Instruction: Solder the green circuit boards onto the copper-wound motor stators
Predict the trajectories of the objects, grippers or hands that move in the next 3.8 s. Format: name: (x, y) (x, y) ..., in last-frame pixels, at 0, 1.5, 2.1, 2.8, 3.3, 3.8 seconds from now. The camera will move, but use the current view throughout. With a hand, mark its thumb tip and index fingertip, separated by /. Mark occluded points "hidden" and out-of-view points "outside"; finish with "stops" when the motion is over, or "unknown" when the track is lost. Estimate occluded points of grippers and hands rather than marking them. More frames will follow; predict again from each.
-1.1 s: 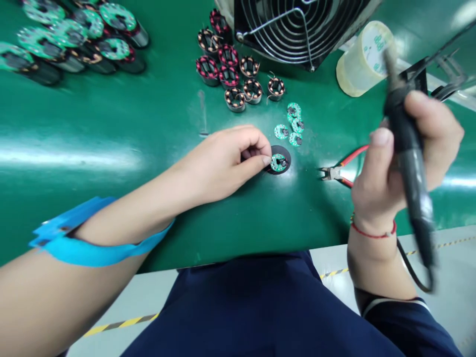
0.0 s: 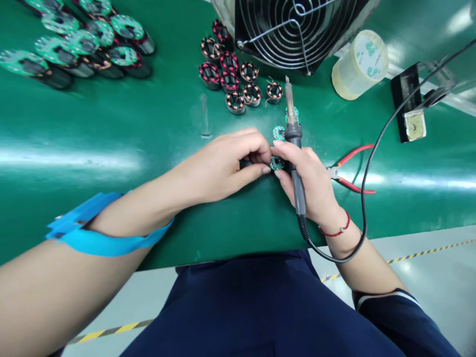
soldering iron: (295, 159) (331, 173) (335, 176) (300, 165) (289, 162) (314, 168)
left hand: (266, 166)/(262, 168) (262, 160)/(260, 167) stops
right hand: (278, 169)/(263, 144) (309, 173)/(308, 138) (312, 172)/(311, 141) (282, 169)/(268, 145) (279, 166)/(260, 142) (293, 164)/(282, 139)

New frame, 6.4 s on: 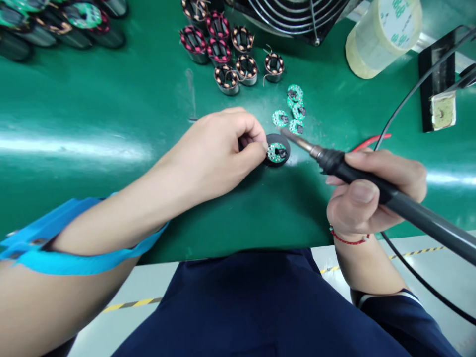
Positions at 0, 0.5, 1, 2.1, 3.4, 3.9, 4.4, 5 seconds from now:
soldering iron: (376, 186) (297, 148) (294, 153) (299, 172) hidden hidden (370, 188) (367, 189)
left hand: (257, 143)/(258, 155) (260, 142)/(258, 153) (249, 154)/(255, 152) (264, 155)/(262, 164) (253, 154)/(253, 165) stops
right hand: (348, 187)/(339, 144) (282, 164)/(262, 130) (265, 168)/(261, 131) (278, 173)/(257, 149) unknown

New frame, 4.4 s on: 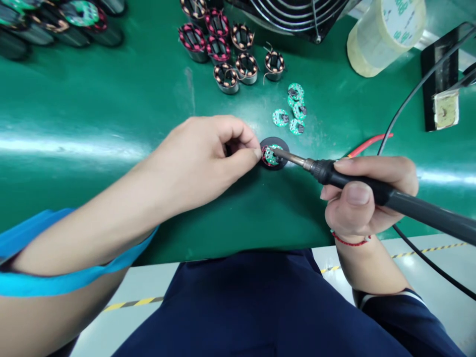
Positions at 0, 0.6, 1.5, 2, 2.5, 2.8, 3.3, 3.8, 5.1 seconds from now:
soldering iron: (372, 189) (369, 190) (320, 169) (296, 159) (312, 164) (316, 168) (326, 171) (311, 179) (321, 162)
round green circuit board: (273, 155) (274, 155) (275, 154) (274, 155) (286, 158) (288, 158) (289, 166) (274, 173) (92, 16)
red-wound motor stator: (272, 158) (274, 157) (274, 158) (273, 158) (270, 155) (268, 155) (270, 153) (272, 176) (109, 32)
copper-wound motor stator: (226, 77) (226, 77) (226, 77) (226, 77) (226, 77) (226, 77) (226, 77) (226, 77) (252, 113)
left hand: (254, 152)/(253, 162) (253, 151)/(252, 164) (255, 150)/(255, 163) (255, 150)/(255, 161) (275, 162)/(282, 157) (273, 162)/(277, 158) (279, 163)/(290, 154) (294, 166)/(305, 168) (248, 120)/(245, 123)
right hand: (321, 188)/(309, 168) (308, 189)/(300, 171) unknown

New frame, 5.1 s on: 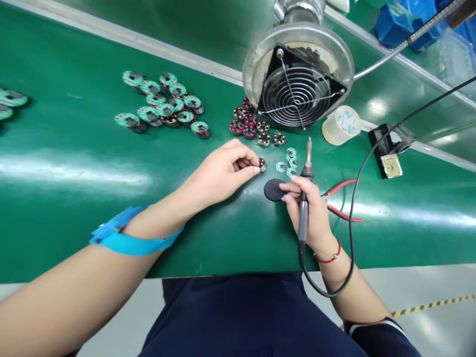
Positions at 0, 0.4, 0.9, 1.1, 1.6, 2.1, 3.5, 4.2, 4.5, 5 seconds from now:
soldering iron: (305, 196) (302, 194) (306, 201) (303, 201) (298, 201) (304, 201) (350, 200) (323, 210) (321, 212) (321, 215)
red-handled cutting pliers: (332, 199) (332, 199) (332, 199) (332, 199) (332, 199) (332, 199) (328, 201) (306, 210) (304, 213) (306, 215)
copper-wound motor stator: (261, 164) (283, 189) (284, 190) (281, 193) (275, 198) (281, 192) (265, 204) stops
left hand: (258, 167)/(255, 169) (283, 194)/(273, 191) (273, 191)/(276, 187) (274, 194)/(266, 196) (273, 187)/(263, 190) (276, 195)/(265, 202) (282, 202)/(273, 210) (285, 212)/(282, 219) stops
right hand: (286, 197)/(287, 177) (279, 197)/(286, 178) (280, 203)/(291, 178) (277, 207)/(287, 181) (273, 207)/(275, 188) (279, 204)/(288, 183) (325, 208)/(335, 186) (306, 215)/(301, 201) (304, 217)/(298, 205) (305, 217)/(300, 207)

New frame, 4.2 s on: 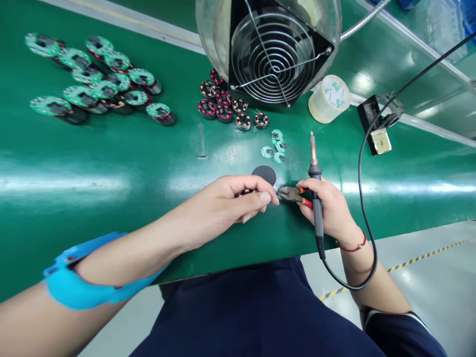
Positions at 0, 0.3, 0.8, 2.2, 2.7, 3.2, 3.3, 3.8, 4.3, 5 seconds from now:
soldering iron: (316, 193) (314, 195) (314, 199) (313, 196) (313, 198) (337, 186) (334, 188) (292, 186) (285, 178) (309, 174)
red-handled cutting pliers: (299, 195) (297, 198) (300, 200) (297, 198) (297, 203) (316, 178) (324, 184) stops
copper-wound motor stator: (249, 192) (249, 194) (250, 195) (257, 217) (257, 221) (258, 192) (260, 190) (273, 183) (264, 175) (275, 180)
round green circuit board: (268, 152) (268, 152) (268, 152) (268, 152) (268, 152) (268, 152) (268, 152) (268, 152) (268, 152) (281, 165)
left hand: (276, 199)/(274, 207) (278, 201)/(273, 209) (278, 201)/(273, 209) (278, 207)/(282, 223) (284, 212)/(285, 228) (275, 200)/(283, 191) (275, 193)/(276, 178) (267, 174)/(261, 161) (242, 149)/(244, 147) (283, 175)/(274, 161)
right hand: (299, 200)/(293, 187) (298, 202)/(290, 190) (298, 202)/(292, 193) (298, 201)/(292, 190) (298, 205)/(289, 195) (312, 189)/(319, 174) (306, 191)/(310, 177) (272, 187)/(271, 170) (270, 182)/(263, 166) (285, 181)/(284, 159)

